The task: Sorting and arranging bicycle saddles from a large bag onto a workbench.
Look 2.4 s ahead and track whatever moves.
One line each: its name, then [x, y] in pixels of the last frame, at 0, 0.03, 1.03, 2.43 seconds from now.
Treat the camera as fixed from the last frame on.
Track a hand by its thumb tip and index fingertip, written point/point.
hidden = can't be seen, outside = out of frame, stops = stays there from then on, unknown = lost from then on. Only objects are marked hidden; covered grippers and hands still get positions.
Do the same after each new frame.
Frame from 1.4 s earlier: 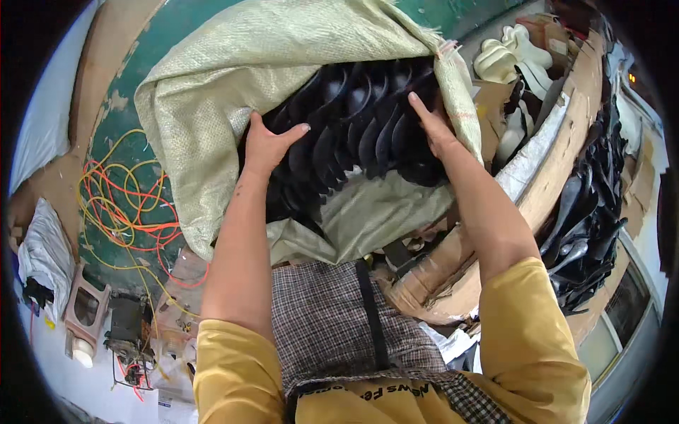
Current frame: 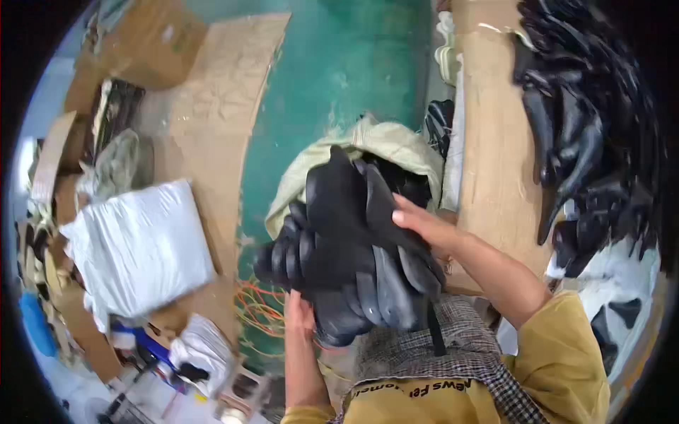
stack of black bicycle saddles: [350, 252] [351, 253] outside [551, 415]
left hand: [294, 281]/[302, 271] [291, 285]/[301, 273] [554, 384]/[548, 377] [542, 417]/[555, 422]
right hand: [397, 211]/[385, 195] [405, 224]/[390, 198] outside [528, 414]/[527, 418]

